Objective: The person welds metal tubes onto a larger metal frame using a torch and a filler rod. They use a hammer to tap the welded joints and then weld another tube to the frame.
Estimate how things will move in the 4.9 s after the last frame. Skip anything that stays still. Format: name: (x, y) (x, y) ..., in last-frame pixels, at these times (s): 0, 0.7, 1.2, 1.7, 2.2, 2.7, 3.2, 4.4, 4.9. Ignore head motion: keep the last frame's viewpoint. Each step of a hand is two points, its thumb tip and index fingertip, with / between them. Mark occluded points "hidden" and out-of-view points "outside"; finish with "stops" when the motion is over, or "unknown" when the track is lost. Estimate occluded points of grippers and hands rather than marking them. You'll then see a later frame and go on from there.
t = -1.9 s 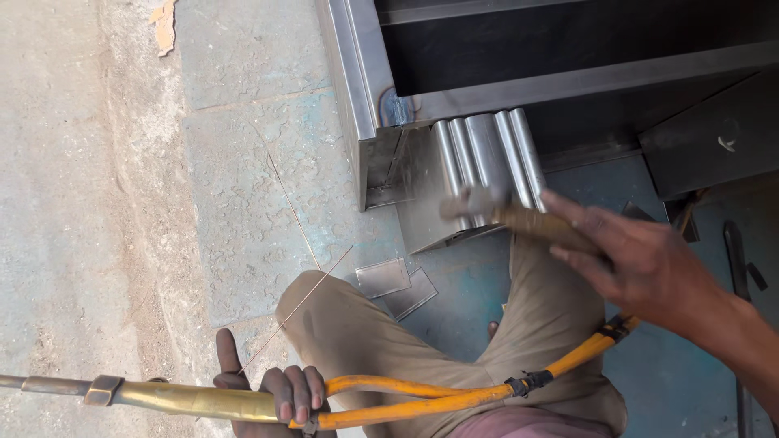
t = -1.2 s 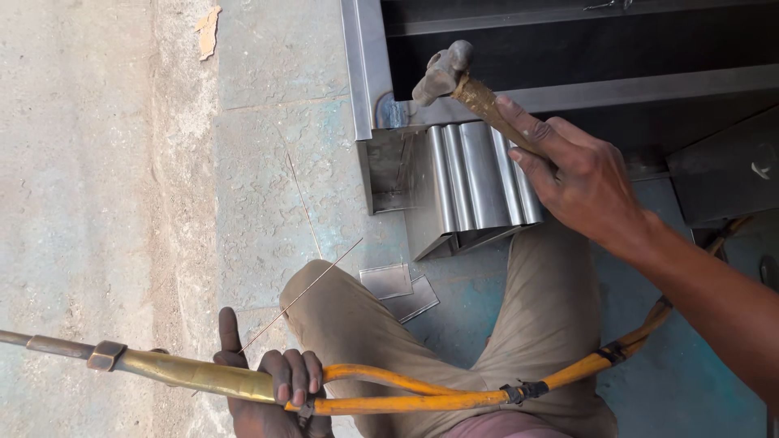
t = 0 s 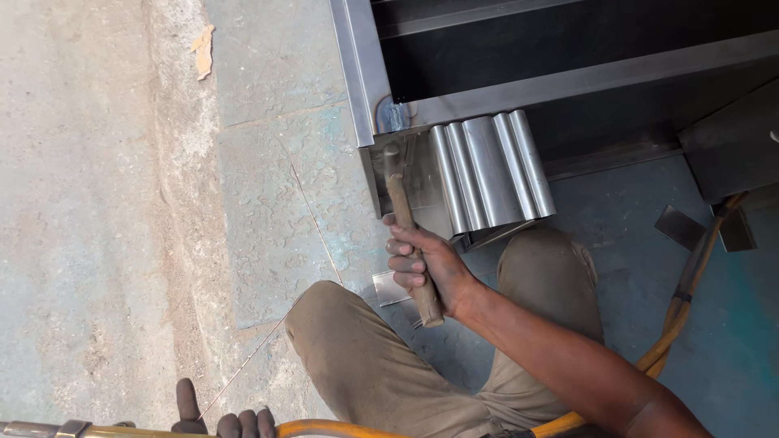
ball-peen hammer with wooden handle: (404, 219) (606, 166) (648, 204) (626, 230) (573, 287) (576, 272) (579, 252) stops
brass gas welding torch with orange hoses: (91, 431) hidden hidden (138, 365) (290, 250) (481, 106) (700, 38) (584, 184) (583, 187)
thin filler rod: (243, 363) (259, 320) (316, 310) (332, 313) (353, 289) (462, 195) (307, 190) (373, 153) (370, 163)
left hand: (200, 372)/(208, 331) (245, 309)/(254, 281) (282, 329)/(288, 304) (289, 347)/(293, 319) (307, 317)/(306, 293) (491, 186)/(515, 177) (291, 190)/(322, 157) (389, 150)/(384, 134) (386, 157)/(378, 145)
right hand: (395, 235)/(384, 232) (597, 225)/(612, 192) (654, 246)/(668, 209) (628, 270)/(645, 252) (588, 290)/(586, 286) (540, 156)/(541, 92) (660, 83)/(650, 89) (574, 210)/(589, 198) (575, 216)/(586, 206)

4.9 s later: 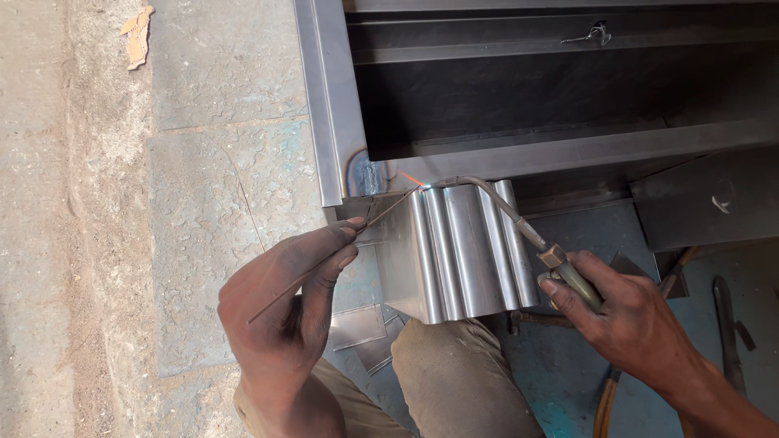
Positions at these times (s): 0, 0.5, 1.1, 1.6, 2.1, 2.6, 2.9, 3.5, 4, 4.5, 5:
thin filler rod: (331, 254) (353, 248) (352, 246) (352, 244) (354, 248) (358, 246) (359, 243) (362, 241) (362, 241) (359, 241) (357, 236)
left hand: (351, 245)/(343, 233) (363, 248)/(364, 228) (362, 245)/(363, 225) (362, 247)/(366, 224) (361, 249)/(368, 221) (368, 244)/(373, 222) (368, 242)/(373, 221) (369, 244)/(377, 218) (367, 244)/(377, 219) (365, 243)/(373, 218) (371, 237)/(372, 214)

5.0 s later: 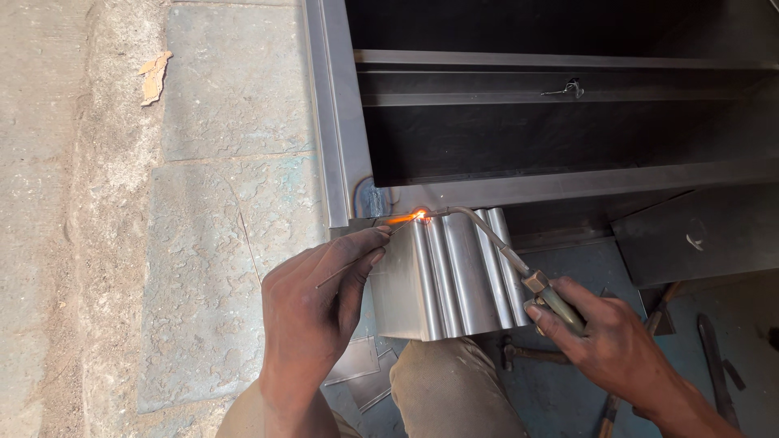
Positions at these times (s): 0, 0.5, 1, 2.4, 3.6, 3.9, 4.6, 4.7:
thin filler rod: (365, 252) (364, 249) (367, 250) (378, 247) stops
right hand: (530, 319)/(536, 300) (531, 309)/(545, 301) (534, 308)/(545, 305) (549, 316)/(531, 301) (551, 324)/(536, 309) (560, 331)/(528, 306) (552, 329)/(542, 311) (549, 330)/(547, 318)

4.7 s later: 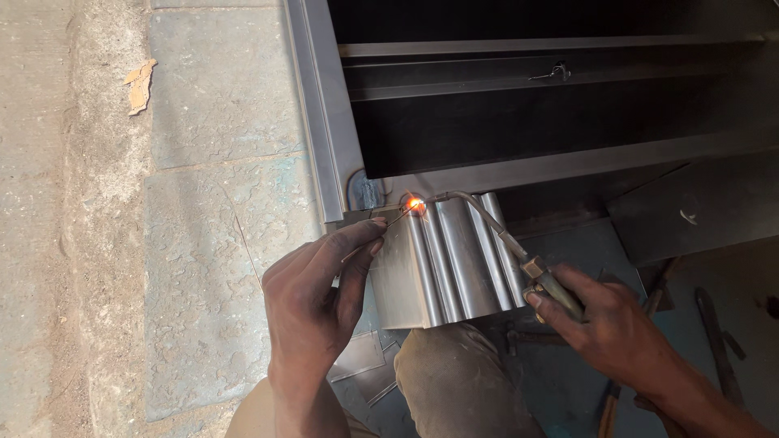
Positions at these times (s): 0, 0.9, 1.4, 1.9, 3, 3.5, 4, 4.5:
left hand: (374, 243)/(376, 223) (362, 239)/(361, 219) (367, 238)/(363, 217) (372, 243)/(369, 220) (372, 244)/(370, 220) (375, 242)/(370, 219) (368, 246)/(360, 225) (362, 248)/(357, 226)
right hand: (548, 311)/(545, 299) (531, 304)/(544, 304) (533, 302)/(541, 302) (531, 302)/(547, 304) (513, 312)/(537, 294) (513, 312)/(536, 294) stops

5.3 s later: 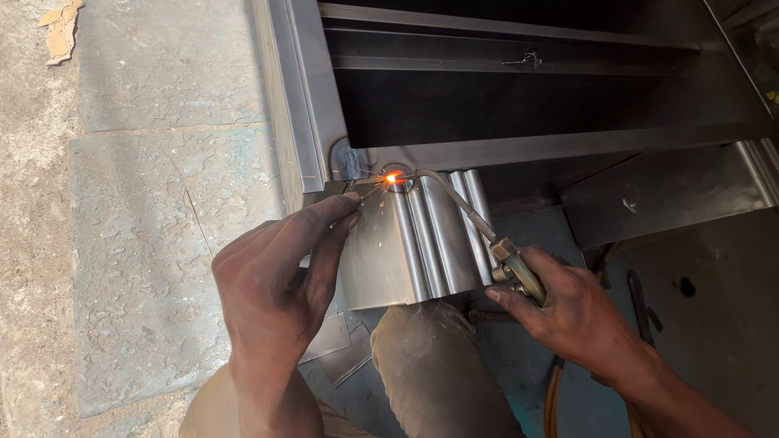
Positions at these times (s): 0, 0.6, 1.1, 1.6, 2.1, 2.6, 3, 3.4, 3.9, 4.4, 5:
brass gas welding torch with orange hoses: (505, 252) (501, 251) (499, 252) (512, 250) (510, 250) (509, 247) (509, 247) (506, 247) (503, 249) (682, 276) (529, 263)
thin filler rod: (364, 197) (360, 198) (354, 197) (378, 193) (395, 194) (394, 195) (399, 195) (366, 176) (370, 179) (337, 239) (461, 191)
left hand: (351, 217)/(345, 196) (347, 220)/(342, 195) (339, 220)/(332, 196) (366, 224)/(368, 195) (380, 224)/(380, 197) (380, 224)/(381, 196) (379, 223)/(383, 199) (333, 212)/(326, 200) (331, 217)/(321, 207) (287, 315)/(260, 287) (427, 204)/(419, 192)
right hand: (487, 294)/(507, 281) (483, 292)/(503, 282) (482, 293)/(501, 284) (495, 294)/(514, 284) (495, 293)/(513, 281) (495, 291)/(513, 279) (495, 291)/(511, 277) (491, 290)/(509, 273) (490, 292)/(505, 277) (656, 293)/(653, 305) (525, 283)/(524, 276)

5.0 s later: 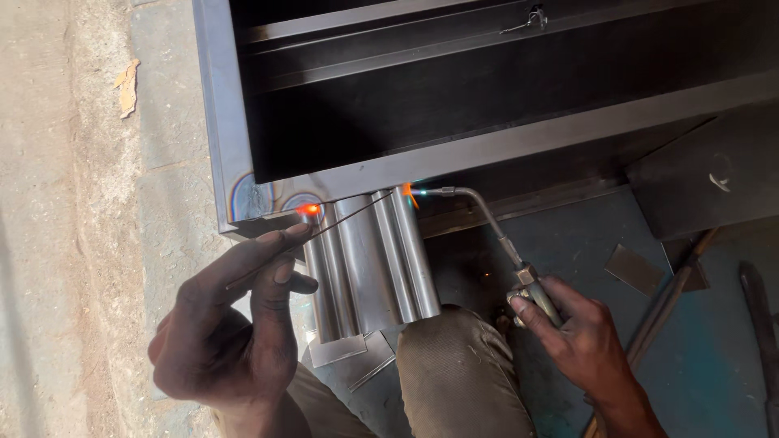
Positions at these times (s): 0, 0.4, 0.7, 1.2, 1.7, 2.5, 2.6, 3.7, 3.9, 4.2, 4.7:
brass gas welding torch with orange hoses: (528, 277) (512, 268) (511, 269) (511, 274) stops
thin filler rod: (319, 234) (368, 210) (386, 206) (391, 216) (390, 221) (394, 219) (396, 220) (396, 216) stops
left hand: (263, 256)/(253, 244) (335, 245)/(331, 234) (345, 247)/(345, 237) (361, 247)/(362, 238) (364, 246)/(361, 237) (370, 245)/(367, 233) (372, 244)/(369, 232) (367, 240)/(368, 229) stops
right hand: (519, 303)/(525, 292) (505, 294)/(507, 286) (505, 296)/(510, 293) (504, 301)/(512, 300) (503, 303)/(511, 297) (491, 316)/(512, 297) (492, 316)/(510, 297) (499, 305)/(504, 300) stops

